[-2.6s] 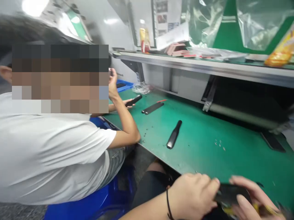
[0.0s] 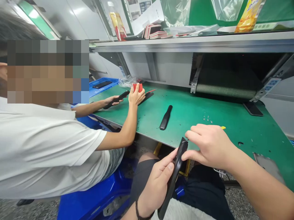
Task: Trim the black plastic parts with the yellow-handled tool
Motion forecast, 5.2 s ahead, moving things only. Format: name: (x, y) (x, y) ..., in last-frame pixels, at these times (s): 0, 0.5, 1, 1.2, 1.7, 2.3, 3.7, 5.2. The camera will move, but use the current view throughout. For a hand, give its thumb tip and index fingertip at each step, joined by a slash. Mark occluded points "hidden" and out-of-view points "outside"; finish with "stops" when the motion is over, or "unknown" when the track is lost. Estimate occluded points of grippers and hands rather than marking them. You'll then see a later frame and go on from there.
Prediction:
yellow-handled knife: (216, 130) (216, 137) (206, 149) (204, 150) (201, 156) (198, 166) (200, 187) (213, 165)
long black plastic part: hidden (176, 176) (172, 169) (170, 167) (170, 164) (164, 153) (173, 161) (175, 173)
right hand: (182, 153)/(194, 144) (182, 149)/(195, 148) (171, 166)/(186, 160) (167, 172)/(183, 164) (168, 176)/(180, 168) (161, 204)/(177, 182) (183, 184)/(184, 185) (173, 184)/(183, 176)

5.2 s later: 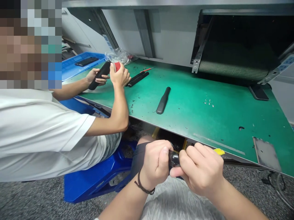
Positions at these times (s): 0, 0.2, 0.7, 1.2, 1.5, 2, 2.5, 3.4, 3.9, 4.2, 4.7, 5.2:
yellow-handled knife: (216, 152) (212, 147) (189, 147) (224, 145) (212, 153) (208, 160) (203, 166) (183, 159) hidden hidden hidden (224, 154)
long black plastic part: (173, 159) (173, 149) (172, 170) (173, 173) (172, 166) (169, 161) (160, 150) (153, 146) (169, 157) (184, 167) (178, 163) (179, 162)
left hand: (167, 146)/(170, 160) (168, 139)/(170, 158) (176, 147)/(178, 162) (176, 143)/(181, 159) (172, 132)/(176, 149) (166, 126)/(173, 141) (151, 121)/(161, 130) (135, 127)/(143, 131) (162, 152)/(161, 164) (180, 155)/(183, 159) (175, 151)/(171, 159) (175, 148)/(169, 159)
right hand: (171, 172)/(181, 161) (177, 162)/(182, 161) (179, 156)/(188, 150) (179, 154)/(190, 152) (169, 174)/(182, 159) (166, 178)/(179, 171) (160, 194)/(177, 182) (180, 161)/(178, 144) unknown

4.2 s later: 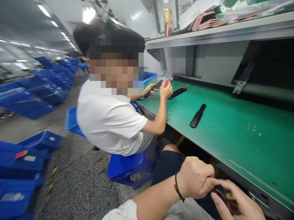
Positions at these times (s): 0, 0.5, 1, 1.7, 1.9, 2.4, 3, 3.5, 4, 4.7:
yellow-handled knife: hidden hidden (285, 200) (235, 184) (280, 193) (288, 196) (234, 175) (287, 189) (244, 176) (233, 176)
long black plastic part: (221, 193) (216, 185) (216, 184) (210, 175) (213, 178) (215, 177) (208, 192) (210, 193) (219, 177) (217, 183)
left hand: (219, 178)/(219, 184) (213, 170)/(208, 177) (213, 168)/(206, 177) (209, 158)/(200, 171) (210, 160)/(203, 175) (215, 163)/(207, 182) (225, 180)/(217, 191) (226, 183)/(218, 192) (224, 183)/(212, 188) (221, 188)/(210, 190)

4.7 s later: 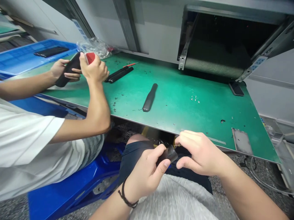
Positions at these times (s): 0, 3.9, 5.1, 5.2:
long black plastic part: (167, 156) (144, 76) stops
left hand: (170, 159)/(162, 165) (172, 120)/(175, 122) (151, 145)/(164, 136) (151, 146)/(165, 138)

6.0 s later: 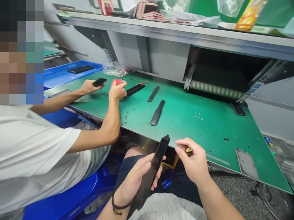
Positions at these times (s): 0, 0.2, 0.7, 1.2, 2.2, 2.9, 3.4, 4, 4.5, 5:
yellow-handled knife: (189, 150) (190, 145) (188, 161) (192, 151) (177, 155) (201, 138) (198, 146) (191, 158) (192, 160) (188, 168)
long black plastic part: (152, 173) (157, 179) (153, 170) (143, 192) (152, 175) (157, 183) (159, 181) (158, 174) (158, 170) (152, 155)
left hand: (152, 160)/(165, 157) (159, 171)/(170, 169) (151, 160)/(165, 159) (152, 159)/(166, 176) (154, 145)/(162, 142) (162, 150)/(171, 153) (161, 149)/(170, 151) (156, 141)/(164, 139) (157, 139)/(164, 138) (144, 131)/(154, 129)
right hand: (176, 149)/(174, 147) (177, 144)/(178, 147) (179, 154)/(177, 157) (174, 161)/(167, 159) (183, 158)/(177, 161) (160, 163)/(177, 149) (161, 163)/(175, 156) (153, 190)/(168, 174) (156, 186)/(169, 175) (150, 215)/(167, 188)

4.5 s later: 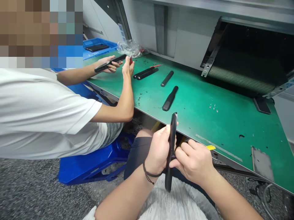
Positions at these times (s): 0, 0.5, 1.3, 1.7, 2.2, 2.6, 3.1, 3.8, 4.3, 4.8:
yellow-handled knife: (208, 148) (201, 155) (182, 153) (185, 162) (179, 166) (202, 156) (208, 156) (189, 146) (216, 147) (215, 152)
long black plastic part: (171, 152) (165, 137) (154, 134) (167, 140) (163, 159) (167, 164) (170, 163) (167, 168) (170, 171) (172, 172)
left hand: (172, 121)/(178, 123) (160, 112)/(169, 112) (144, 116)/(153, 114) (154, 126)/(149, 122) (167, 151)/(166, 163) (170, 155)/(168, 164) (169, 148)/(169, 163) (172, 142)/(177, 152) (174, 149)/(177, 161) (177, 145)/(179, 158)
right hand: (170, 165)/(180, 158) (162, 188)/(176, 169) (186, 156)/(181, 138) (172, 162)/(173, 162) (183, 166)/(174, 166) (165, 182)/(176, 172) (169, 176)/(177, 166) (184, 154)/(185, 148) (178, 153)/(188, 154) (178, 159)/(186, 157)

